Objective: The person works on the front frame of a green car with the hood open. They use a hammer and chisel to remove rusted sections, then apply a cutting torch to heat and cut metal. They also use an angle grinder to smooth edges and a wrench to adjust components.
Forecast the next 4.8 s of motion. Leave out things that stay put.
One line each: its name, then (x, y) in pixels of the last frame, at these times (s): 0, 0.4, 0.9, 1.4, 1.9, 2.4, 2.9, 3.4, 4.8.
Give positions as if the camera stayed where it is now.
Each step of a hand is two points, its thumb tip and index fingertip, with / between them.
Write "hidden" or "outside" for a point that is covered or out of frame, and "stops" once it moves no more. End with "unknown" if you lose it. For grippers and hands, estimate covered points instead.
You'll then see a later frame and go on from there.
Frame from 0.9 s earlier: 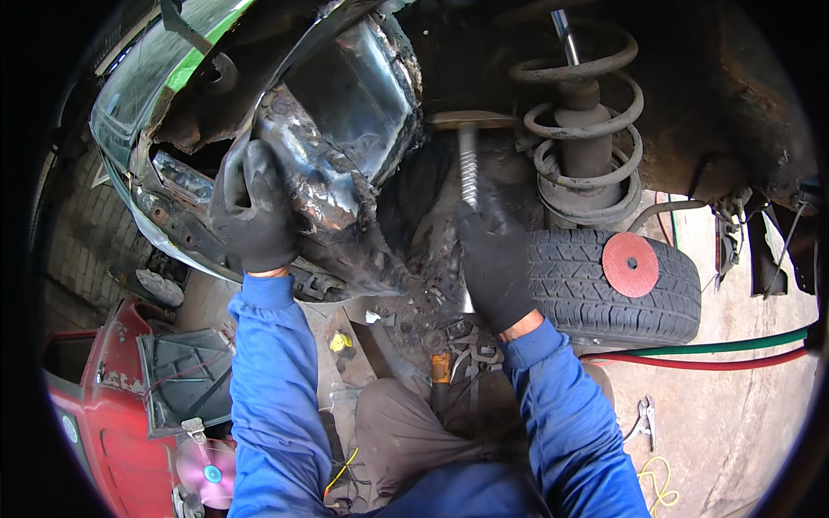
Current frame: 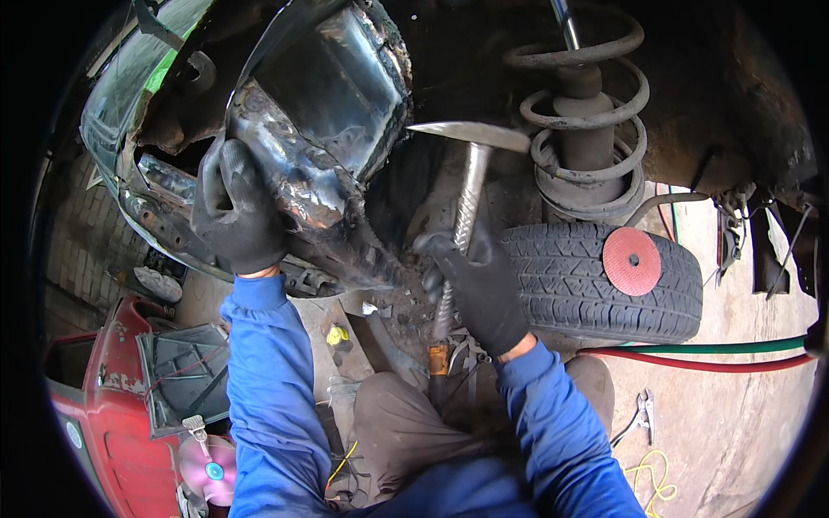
metal-handled hammer: (469, 197) (487, 180) (446, 168) (439, 163) (440, 158) (461, 147) (475, 149) (456, 152) (471, 118)
left hand: (234, 151)/(233, 137) (237, 147)/(233, 132) (235, 146)/(232, 133) (230, 146)/(233, 135) (233, 148)/(230, 134) (231, 145)/(234, 136) (234, 146)/(235, 133) (240, 144)/(236, 133) (259, 141)/(249, 122)
right hand: (440, 244)/(450, 211) (440, 201)/(428, 207) (419, 187)/(420, 207) (418, 185)/(427, 201) (421, 170)/(421, 194) (425, 167)/(437, 188) (436, 166)/(435, 188) (454, 149)/(411, 173) (431, 120)/(434, 133)

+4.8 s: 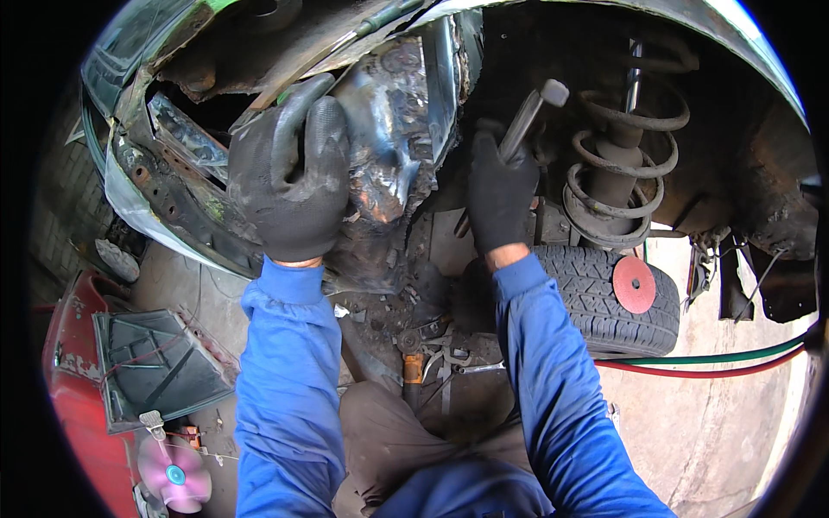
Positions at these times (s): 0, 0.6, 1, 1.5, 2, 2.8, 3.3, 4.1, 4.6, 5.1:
metal-handled hammer: (513, 140) (493, 109) (496, 180) (505, 165) (501, 162) (506, 159) (489, 160) (510, 301) (599, 462) (581, 492)
left hand: (327, 108)/(321, 84) (330, 107)/(323, 84) (323, 108)/(317, 84) (304, 107)/(293, 92) (301, 108)/(293, 92) (300, 108)/(292, 92) (298, 106)/(289, 94) (326, 108)/(319, 87) (287, 105)/(279, 64) (324, 110)/(322, 93)
right hand: (478, 134)/(472, 146) (460, 113)/(473, 129) (486, 185)/(489, 195) (489, 166)/(483, 169) (486, 161)/(486, 162) (482, 159)/(488, 161) (474, 157)/(472, 167) (503, 319)/(503, 309) (589, 467)/(593, 468) (624, 449)/(647, 434)

